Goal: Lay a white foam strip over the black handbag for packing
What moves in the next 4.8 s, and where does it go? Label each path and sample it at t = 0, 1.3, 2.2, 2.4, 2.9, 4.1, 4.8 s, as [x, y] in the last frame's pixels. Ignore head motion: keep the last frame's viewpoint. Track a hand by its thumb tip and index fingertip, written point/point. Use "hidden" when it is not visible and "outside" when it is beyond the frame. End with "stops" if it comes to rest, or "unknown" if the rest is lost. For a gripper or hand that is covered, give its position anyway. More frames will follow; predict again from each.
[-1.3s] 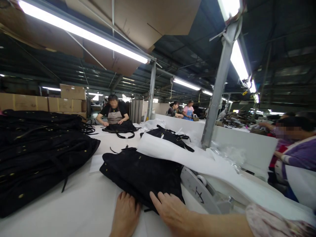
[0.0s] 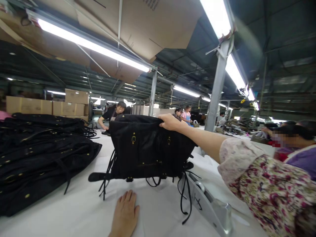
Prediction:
black handbag: [148, 148] outside outside outside [131, 216] [137, 209] [136, 210]
left hand: [135, 206]/[134, 194] outside unknown
right hand: [161, 124]/[160, 121] outside outside outside [148, 231]/outside [146, 164]/[144, 162] [149, 162]/[152, 157]

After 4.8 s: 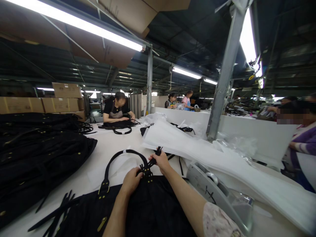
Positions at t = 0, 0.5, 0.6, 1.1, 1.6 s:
black handbag: [141, 211] [138, 212] [135, 213] [136, 218] [136, 218]
white foam strip: [98, 176] [98, 176] [98, 176] [131, 170] outside
left hand: [143, 172]/[144, 173] [137, 165]/[137, 169] [124, 161]/[126, 165] [84, 164]/[77, 158] outside
right hand: [152, 155]/[154, 149] [135, 158]/[130, 155] [129, 164]/[121, 156] [145, 150]/[143, 151] outside

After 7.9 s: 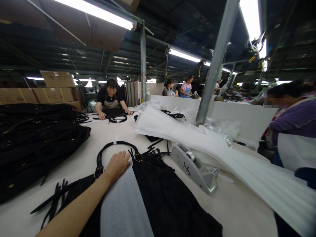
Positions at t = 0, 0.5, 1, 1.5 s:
white foam strip: [124, 204] [128, 217] [130, 236] outside
left hand: [127, 162]/[128, 161] outside/[145, 234] outside outside

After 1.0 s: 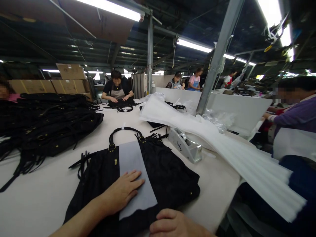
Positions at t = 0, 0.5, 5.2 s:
white foam strip: [134, 175] [136, 186] hidden
left hand: [135, 192]/[145, 182] [131, 228]/[142, 212] unknown
right hand: outside outside [192, 140]/[194, 142]

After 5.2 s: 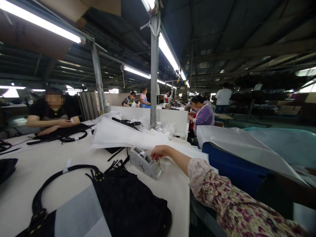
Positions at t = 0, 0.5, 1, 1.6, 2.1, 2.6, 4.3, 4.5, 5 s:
piece of clear tape: hidden [165, 178] [93, 230] [96, 221] [94, 231] [96, 228] [96, 220] stops
right hand: [152, 158]/[153, 160] [169, 175]/[169, 175] [94, 228]/[97, 228] [96, 216]/[96, 216] [98, 224]/[100, 220] [98, 223]/[98, 222] [107, 192]/[107, 193] [148, 152]/[148, 156] [156, 158]/[158, 157]

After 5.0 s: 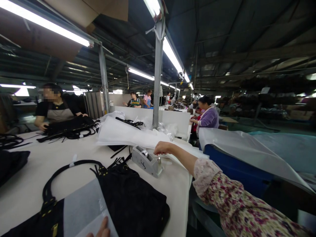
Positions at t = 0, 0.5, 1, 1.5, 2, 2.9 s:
white foam strip: hidden [92, 222] [90, 233] [86, 236] [88, 234] outside
piece of clear tape: [157, 157] [147, 181] outside outside [70, 216] outside
right hand: [157, 155]/[159, 155] [146, 183]/[149, 183] outside outside/[67, 236] [69, 219]/[76, 217] outside

